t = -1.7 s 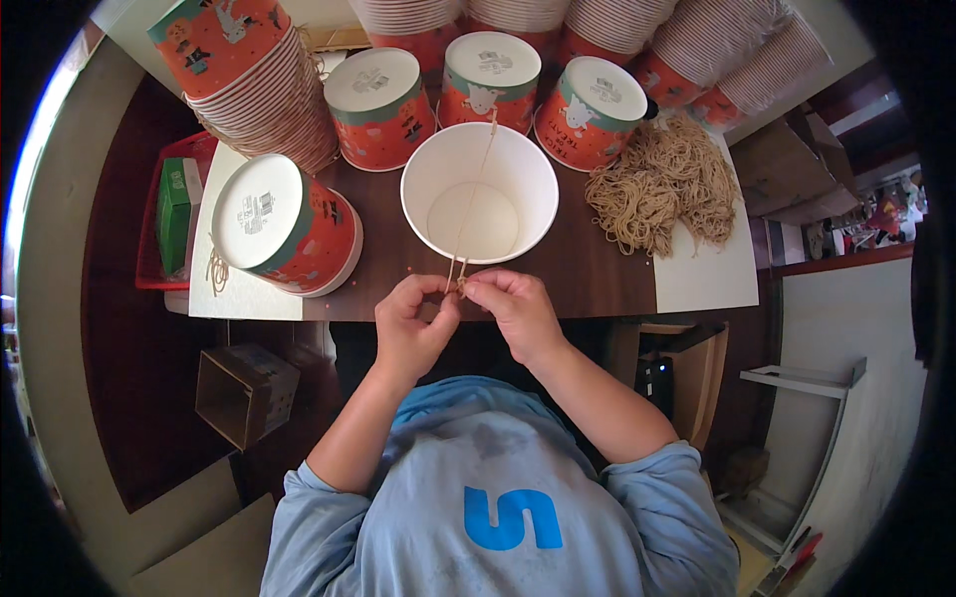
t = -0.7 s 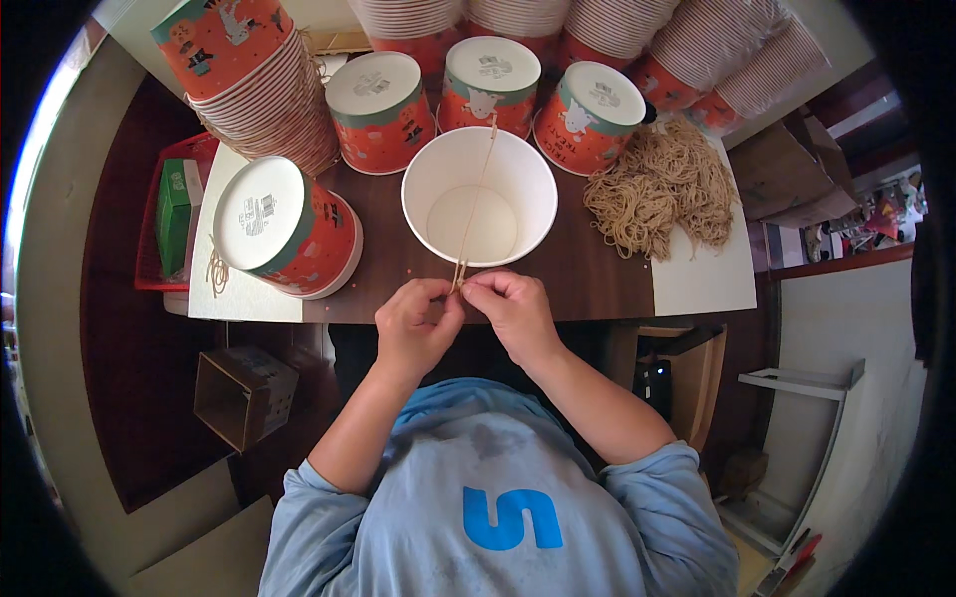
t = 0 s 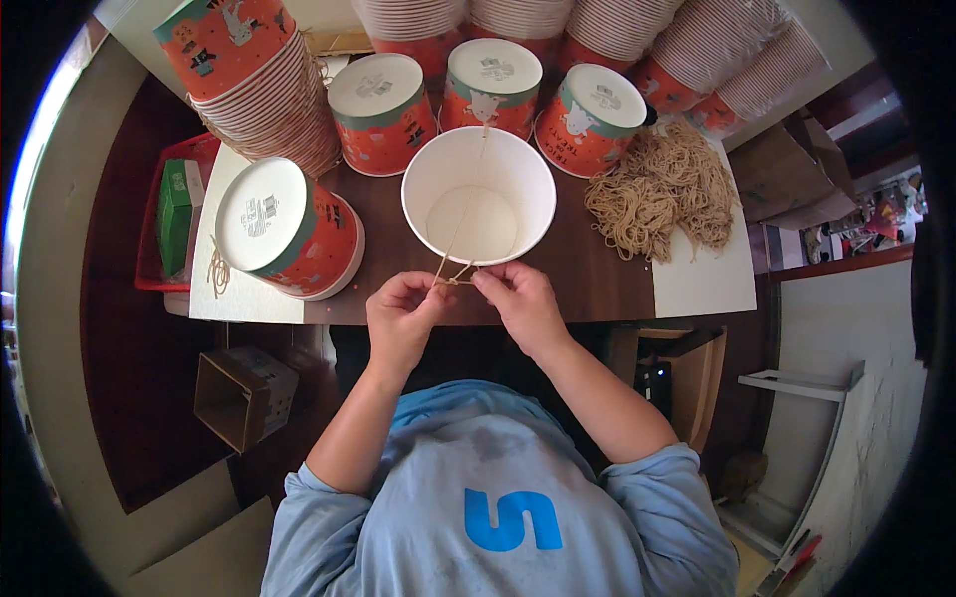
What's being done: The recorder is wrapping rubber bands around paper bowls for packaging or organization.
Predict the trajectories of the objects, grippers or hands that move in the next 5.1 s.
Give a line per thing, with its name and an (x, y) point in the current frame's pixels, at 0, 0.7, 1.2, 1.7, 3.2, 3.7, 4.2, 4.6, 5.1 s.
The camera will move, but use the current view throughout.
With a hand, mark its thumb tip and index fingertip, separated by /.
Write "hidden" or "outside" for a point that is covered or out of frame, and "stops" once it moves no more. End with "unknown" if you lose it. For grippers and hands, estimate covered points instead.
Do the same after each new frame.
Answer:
orange paper bowl: (478, 197) (478, 197) (478, 197) (478, 197) (478, 197) (464, 198) (470, 204) (446, 198) hidden
tan string: (454, 275) (460, 274) (460, 275) (461, 274) (465, 266) (450, 248) (470, 241) (448, 290) hidden
left hand: (440, 287)/(442, 283) (460, 291)/(456, 270) (455, 287)/(458, 280) (462, 289)/(466, 282) (456, 279)/(451, 277) (401, 223)/(413, 228) (466, 311)/(460, 315) (359, 284)/(380, 250) unknown
right hand: (478, 273)/(472, 272) (475, 282)/(468, 284) (477, 283)/(473, 285) (477, 284)/(471, 287) (474, 283)/(477, 277) (481, 274)/(485, 269) (512, 183)/(533, 134) (532, 176)/(525, 147) outside

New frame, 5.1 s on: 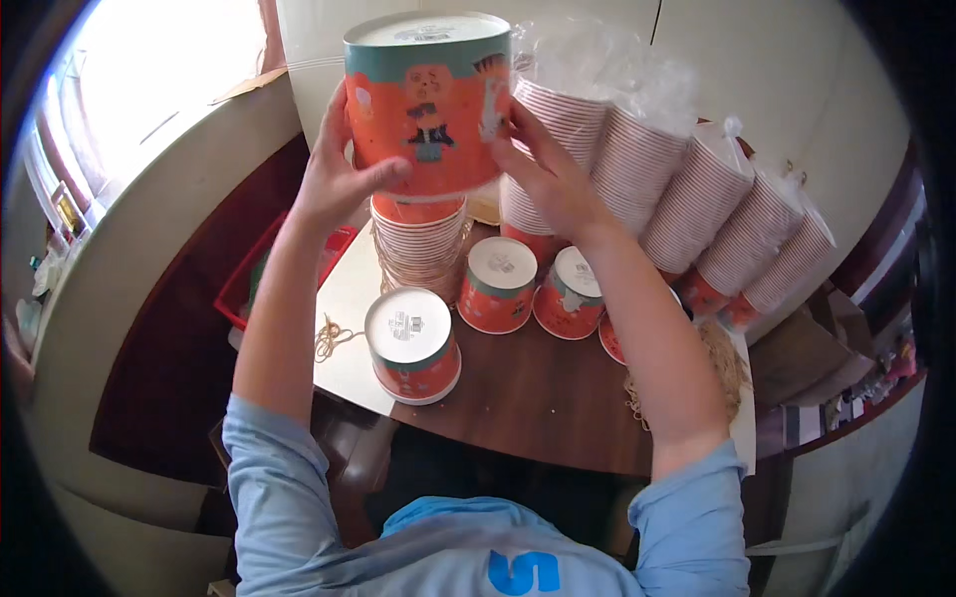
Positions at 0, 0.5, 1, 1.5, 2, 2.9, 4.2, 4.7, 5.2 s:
orange paper bowl: (427, 107) (423, 120) (419, 163) stops
orange paper bowl: (412, 342) (412, 342) (412, 342) (488, 358) (552, 362) (579, 347) (629, 465) (515, 420) (481, 382)
short stack of orange paper bowls: (421, 394) (421, 394) (421, 394) (479, 412) (522, 411) (525, 395) (558, 369) (593, 355) (589, 355)
left hand: (411, 170)/(361, 83) (413, 160)/(375, 105) (379, 269)/(367, 247) (465, 360)/(454, 336) (524, 416)/(502, 346) (510, 392)/(512, 385) (504, 378)/(494, 365) (479, 360)/(493, 370) (435, 358)/(441, 353)
right hand: (499, 149)/(505, 105) (443, 150)/(458, 132) (491, 303)/(495, 287) (536, 384)/(541, 361) (572, 409)/(579, 374) (607, 374)/(620, 365) (658, 428)/(641, 421) (562, 427)/(546, 423) (586, 407)/(594, 388)

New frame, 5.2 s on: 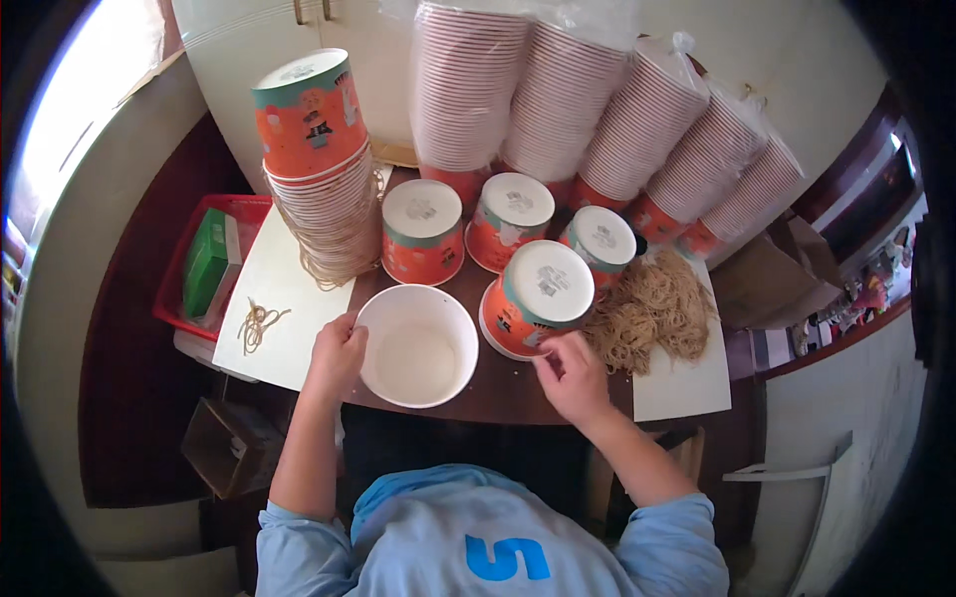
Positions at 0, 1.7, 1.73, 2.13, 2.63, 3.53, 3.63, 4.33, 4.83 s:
orange paper bowl: (417, 346) (450, 346) (448, 346) (446, 350) (446, 350) (446, 350) (446, 350) (455, 353) (477, 357)
short stack of orange paper bowls: (535, 298) (551, 286) stops
tan string: hidden (726, 278) (726, 276) (594, 365) (547, 409) (523, 398) (522, 397) (517, 402) (489, 348)
left hand: (361, 328)/(369, 320) (483, 407)/(485, 390) (486, 407)/(488, 388) (551, 425)/(557, 412) (502, 444)/(511, 446) (498, 445)/(511, 458) (498, 449)/(509, 456) (459, 330)/(473, 300) (427, 352)/(422, 332)
right hand: (537, 360)/(544, 339) (736, 272)/(731, 273) (742, 270)/(738, 270) (568, 402)/(564, 402) (556, 418)/(560, 391) (521, 453)/(519, 444) (522, 454)/(521, 446) (529, 425)/(529, 419) (486, 352)/(485, 352)

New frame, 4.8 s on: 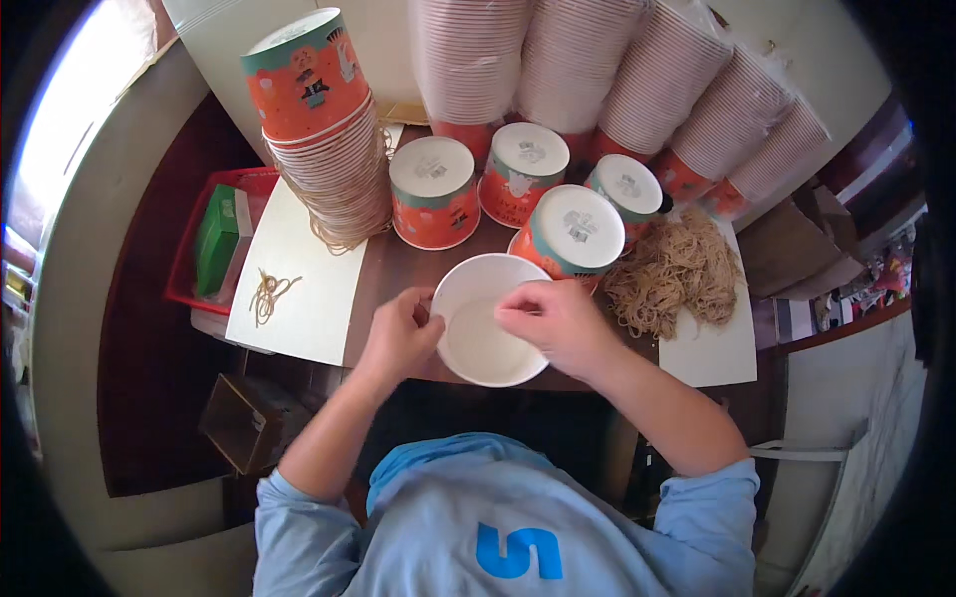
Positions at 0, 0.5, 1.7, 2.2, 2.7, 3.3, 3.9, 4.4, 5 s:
orange paper bowl: (493, 319) (498, 323) (499, 324) (502, 323) (527, 315) (530, 313) (531, 312) (531, 316) (524, 307)
tan string: (503, 310) (455, 309) (548, 337) (550, 332) (466, 350) (469, 368) (474, 387) (480, 373) (486, 370)
left hand: (439, 316)/(434, 295) (427, 321)/(432, 312) (430, 321)/(433, 313) (430, 326)/(433, 315) (452, 353)/(455, 357) (455, 383)/(458, 387) (467, 366)/(482, 375) (472, 361)/(477, 367) (479, 379)/(484, 386)
right hand: (500, 315)/(499, 314) (455, 312)/(459, 314) (450, 315)/(451, 317) (447, 316)/(450, 319) (483, 389)/(479, 320) (500, 381)/(490, 352) (492, 381)/(484, 371) (506, 396)/(490, 370) (527, 389)/(520, 370)

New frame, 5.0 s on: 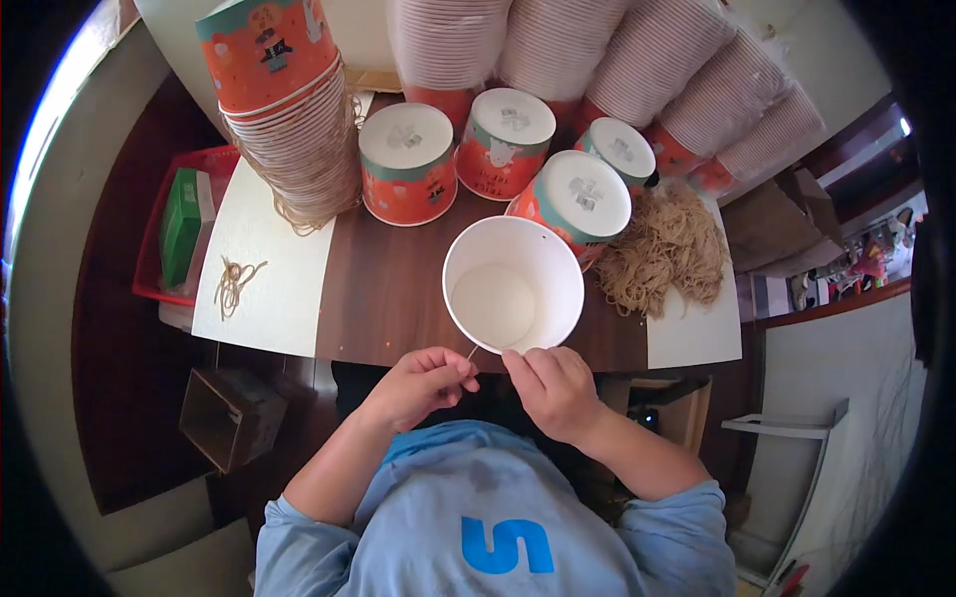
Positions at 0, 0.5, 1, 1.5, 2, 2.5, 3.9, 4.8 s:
tan string: (472, 355) (484, 372) (500, 372) (480, 375) (474, 370) (475, 376) (464, 370) (469, 364)
left hand: (465, 366)/(471, 373) (473, 367)/(479, 369) (460, 367)/(469, 369) (465, 366)/(473, 370) (463, 369)/(467, 377) (463, 364)/(464, 364) (447, 371)/(467, 373) (454, 369)/(453, 346)
right hand: (519, 376)/(511, 356) (482, 399)/(483, 393) (506, 404)/(511, 404) (485, 459)/(474, 440) (483, 400)/(476, 389) (493, 397)/(494, 388) (478, 390)/(476, 379) (487, 366)/(485, 362)

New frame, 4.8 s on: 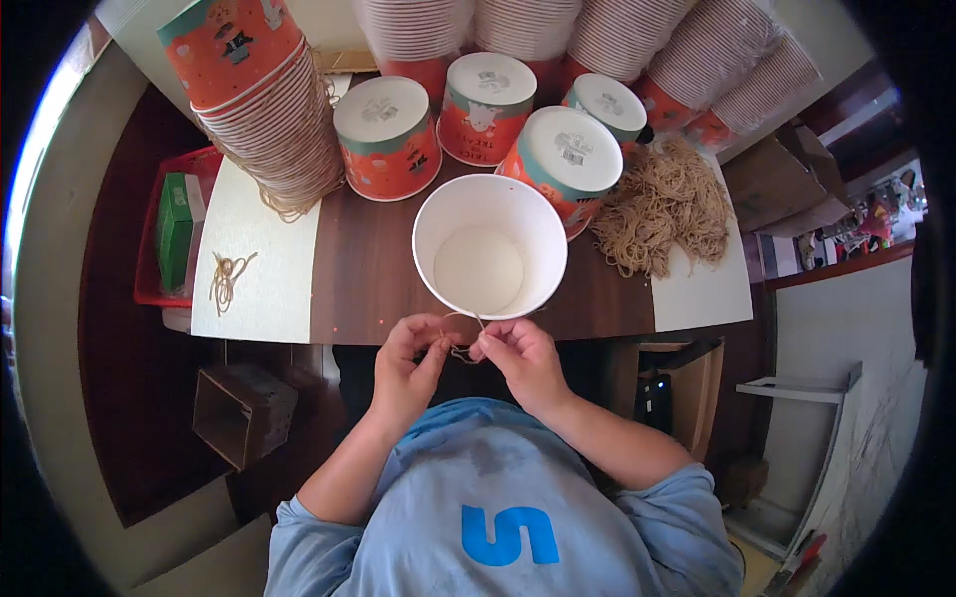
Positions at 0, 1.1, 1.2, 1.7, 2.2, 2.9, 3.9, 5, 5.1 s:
tan string: (465, 337) (473, 339) (474, 336) (474, 337) (476, 337) (462, 332) (444, 329) (429, 331) (429, 331)
left hand: (449, 343)/(446, 320) (457, 348)/(465, 339) (461, 350)/(465, 330) (466, 354)/(473, 337) (462, 339)/(469, 329) (452, 327)/(456, 325) (429, 327)/(427, 319) (427, 332)/(433, 332) (427, 331)/(434, 332)
right hand: (484, 338)/(481, 334) (470, 356)/(460, 353) (472, 355)/(464, 353) (481, 360)/(478, 354) (495, 360)/(503, 355) (489, 340)/(481, 330) (447, 321)/(451, 300) (445, 332)/(444, 325) (445, 331)/(445, 325)

